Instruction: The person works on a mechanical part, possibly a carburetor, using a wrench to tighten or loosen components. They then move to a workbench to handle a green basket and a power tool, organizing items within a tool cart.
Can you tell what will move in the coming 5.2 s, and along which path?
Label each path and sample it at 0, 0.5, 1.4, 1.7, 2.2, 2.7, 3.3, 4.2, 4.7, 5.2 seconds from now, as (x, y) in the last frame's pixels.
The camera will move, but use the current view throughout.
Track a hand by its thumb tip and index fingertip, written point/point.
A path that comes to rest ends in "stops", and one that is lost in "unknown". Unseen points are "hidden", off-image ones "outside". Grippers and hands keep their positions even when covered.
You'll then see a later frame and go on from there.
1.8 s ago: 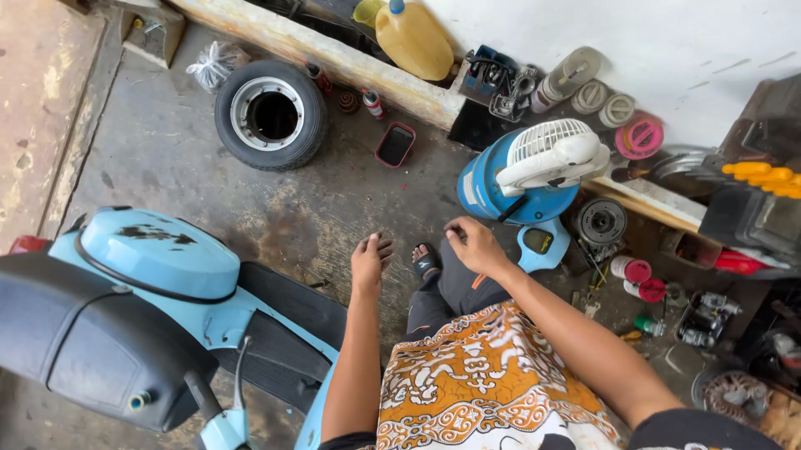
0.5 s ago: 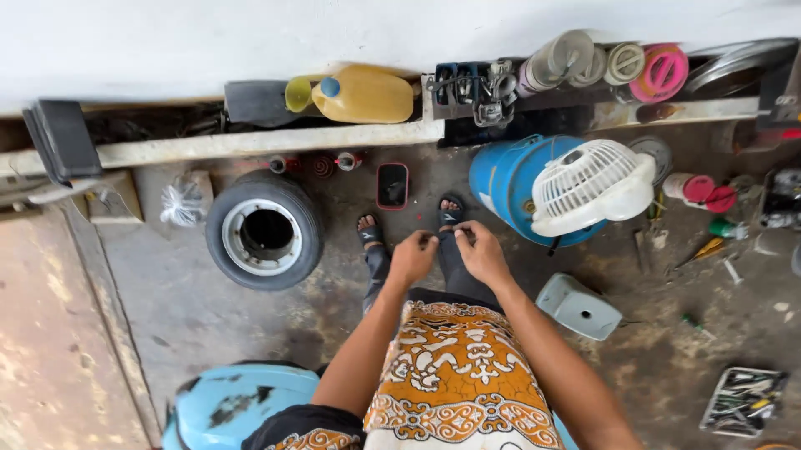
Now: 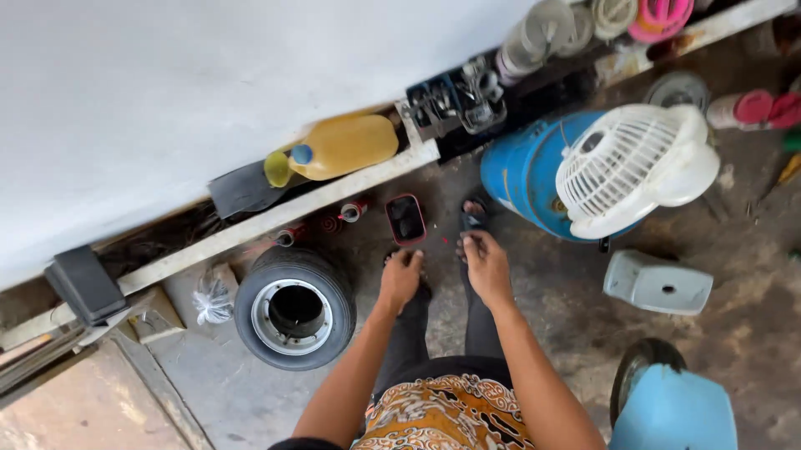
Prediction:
silver carburetor body: (482, 77) (482, 77) (482, 77) (482, 77) (482, 77) (482, 77) (482, 77) (477, 76) (488, 91) (480, 143)
carburetor float bowl cover: (479, 115) (479, 115) (479, 115) (479, 115) (478, 116) (475, 131) (469, 148) (456, 139) (455, 135) (451, 149)
left hand: (424, 252)/(422, 257) (438, 163)/(435, 165) (425, 132)/(425, 135) (423, 132)/(423, 134) (429, 140)/(428, 138) (444, 147)/(442, 145) (462, 154)/(455, 153) (452, 148)/(449, 152) (450, 145)/(444, 148) (442, 158)/(437, 160)
right hand: (467, 238)/(461, 235) (473, 161)/(468, 160) (466, 167)/(461, 163) (467, 159)/(463, 154) (480, 121)/(492, 115) (485, 140)/(483, 141) (478, 152)/(477, 154) (470, 86)/(492, 68) (476, 110)/(506, 100) (471, 158)/(494, 153)

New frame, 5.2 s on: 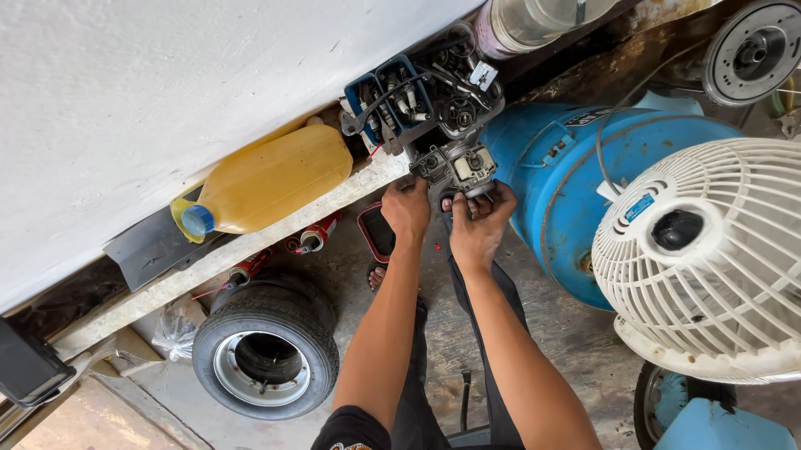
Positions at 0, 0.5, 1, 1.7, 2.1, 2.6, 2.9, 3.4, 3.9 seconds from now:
silver carburetor body: (472, 169) (474, 169) (465, 169) (444, 176) (417, 179) (410, 190) (413, 191) (415, 191) (422, 191)
carburetor float bowl cover: (432, 164) (434, 162) (432, 159) (416, 160) hidden hidden hidden hidden hidden
thin metal rod tool: (453, 82) (453, 82) (453, 82) (453, 82) (453, 82) (449, 79) (452, 77) (478, 75) (484, 90)
left hand: (420, 182)/(414, 182) (423, 179)/(415, 179) (432, 182)/(421, 169) (426, 164)/(405, 163) (390, 175)/(390, 173) (384, 188)/(392, 175) (387, 188)/(391, 178) (390, 188)/(394, 177) (396, 183)/(401, 184)
right hand: (460, 196)/(494, 183) (460, 194)/(492, 182) (457, 199)/(490, 181) (439, 207)/(478, 178) (470, 170)/(472, 155) (464, 121)/(475, 95) (480, 98)/(485, 98) (500, 104)/(502, 108) (488, 121)/(488, 126)

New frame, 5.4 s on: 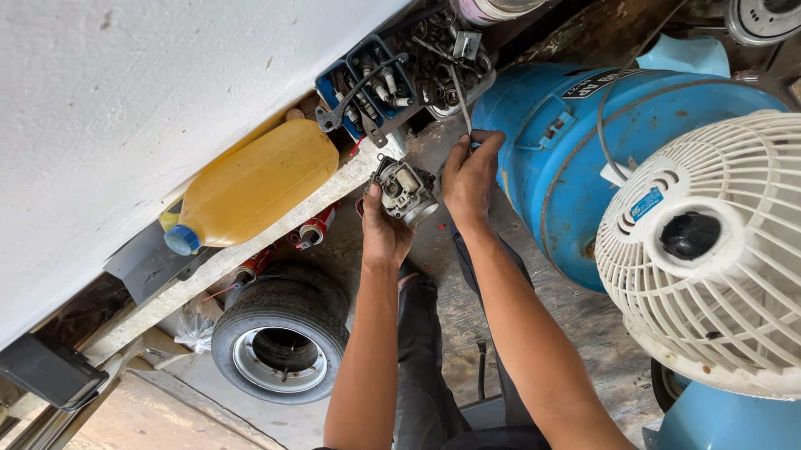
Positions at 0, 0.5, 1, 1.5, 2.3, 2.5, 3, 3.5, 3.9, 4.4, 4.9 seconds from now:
silver carburetor body: (405, 191) (404, 195) (399, 197) stops
thin metal rod tool: (461, 100) (459, 110) (459, 90) (471, 103) (440, 125) (455, 105) (466, 118) (460, 103) (454, 108) (457, 107) (480, 112)
left hand: (375, 180)/(401, 176) (374, 186)/(400, 184) (368, 184)/(392, 184) (369, 185)/(394, 186) (364, 192)/(391, 192) (365, 196)/(391, 190) (371, 196)/(393, 192) (371, 201)/(395, 187) (372, 202)/(391, 189) (369, 203)/(389, 189) (371, 196)/(394, 188)
right hand: (469, 141)/(468, 140) (470, 139)/(466, 140) (475, 113)/(476, 115) (475, 144)/(478, 144) (460, 153)/(459, 157) (468, 129)/(469, 131) (484, 147)/(486, 149) (470, 118)/(476, 124) (473, 122)/(479, 127) (476, 122)/(481, 127) (491, 141)/(495, 142)

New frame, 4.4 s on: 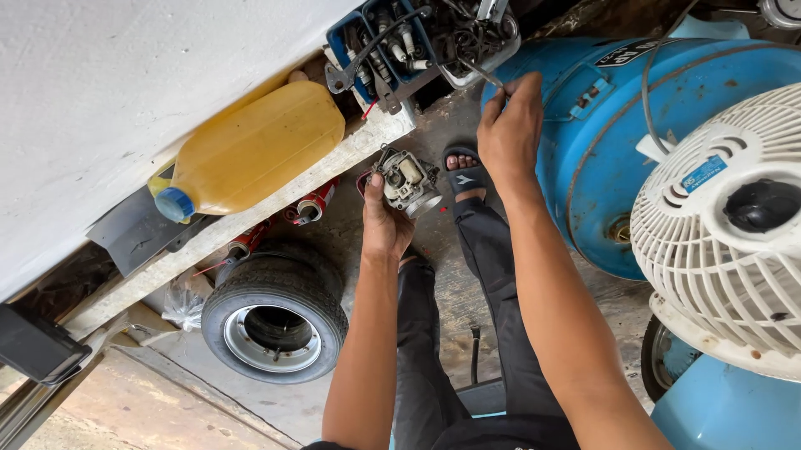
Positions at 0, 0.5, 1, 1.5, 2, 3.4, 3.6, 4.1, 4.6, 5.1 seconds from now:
thin metal rod tool: (482, 74) (507, 80) (499, 82) (486, 81) (511, 83) hidden hidden hidden hidden hidden
left hand: (379, 177)/(400, 164) (383, 168)/(406, 161) (382, 163)/(407, 159) (376, 163)/(407, 165) (371, 167)/(401, 167) (375, 172)/(401, 161) (374, 169)/(402, 161) (370, 166)/(401, 156) (370, 154)/(400, 151) (370, 159)/(396, 147)
right hand: (499, 93)/(504, 98) (514, 114)/(518, 115) (502, 127)/(503, 126) (486, 119)/(487, 118) (508, 117)/(508, 115) (468, 75)/(468, 73) (466, 83)/(462, 61) (488, 32)/(508, 16) (486, 86)/(493, 93) (476, 68)/(489, 65)

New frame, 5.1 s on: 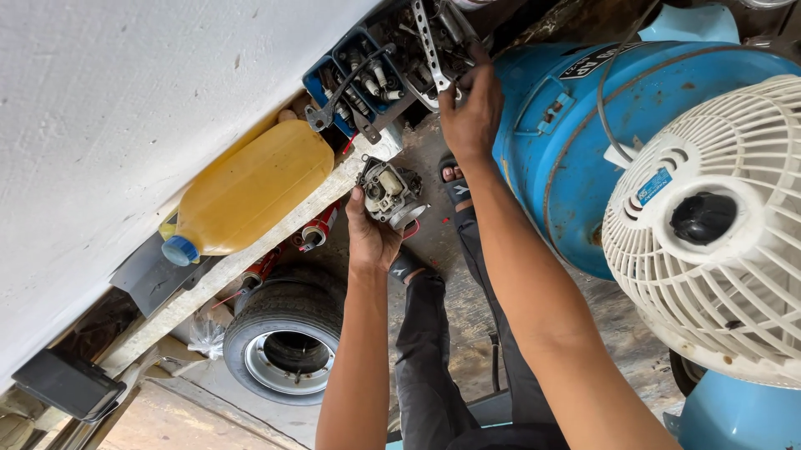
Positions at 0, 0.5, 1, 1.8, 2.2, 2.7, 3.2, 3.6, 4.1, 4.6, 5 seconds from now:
left hand: (357, 189)/(382, 173) (357, 185)/(379, 170) (356, 185)/(381, 170) (355, 186)/(380, 169) (352, 187)/(377, 170) (352, 185)/(377, 167) (352, 182)/(377, 166) (354, 181)/(378, 164) (356, 175)/(379, 161) stops
right hand: (452, 90)/(462, 86) (454, 91)/(464, 92) (450, 93)/(459, 93) (451, 87)/(457, 85) (449, 85)/(451, 77) (437, 76)/(464, 59) (438, 81)/(449, 56) (430, 81)/(437, 44) (436, 84)/(444, 55) (429, 88)/(440, 64) (437, 100)/(442, 65)

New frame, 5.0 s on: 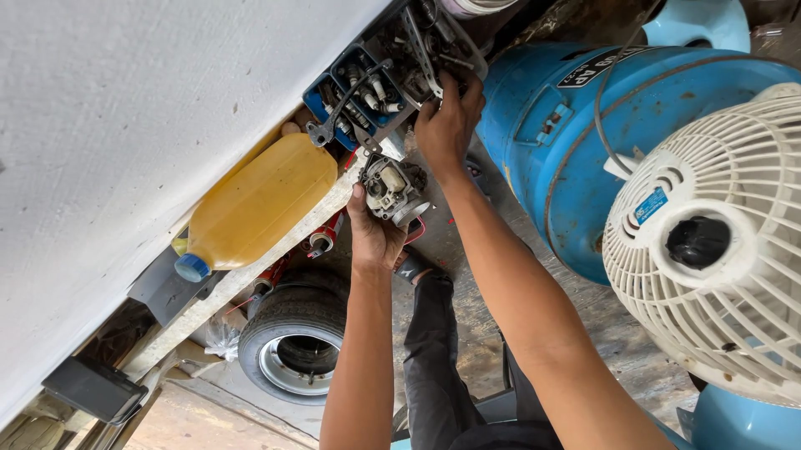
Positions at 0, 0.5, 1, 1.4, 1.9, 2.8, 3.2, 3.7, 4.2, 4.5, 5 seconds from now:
silver carburetor body: (396, 190) (392, 196) (417, 192) (471, 126) (439, 59) (415, 51) (417, 64) stops
perforated metal lever: (421, 50) (424, 53) (449, 97) stops
left hand: (359, 186)/(382, 169) (354, 196)/(378, 177) (391, 185)/(396, 180) (424, 124)/(435, 114) (432, 101)/(431, 78) (419, 153)/(408, 121) (389, 186)/(412, 187) (347, 287)/(408, 253) (314, 344)/(367, 306) (324, 361)/(344, 337) (326, 381)/(340, 360)
right hand: (436, 108)/(439, 74) (443, 92)/(453, 70) (408, 231)/(431, 160) (438, 159)/(478, 103) (415, 89)/(446, 59) (419, 88)/(437, 47) (448, 146)/(443, 149) (441, 245)/(431, 226) (395, 314)/(383, 298) (398, 317)/(401, 301) (351, 355)/(356, 338)

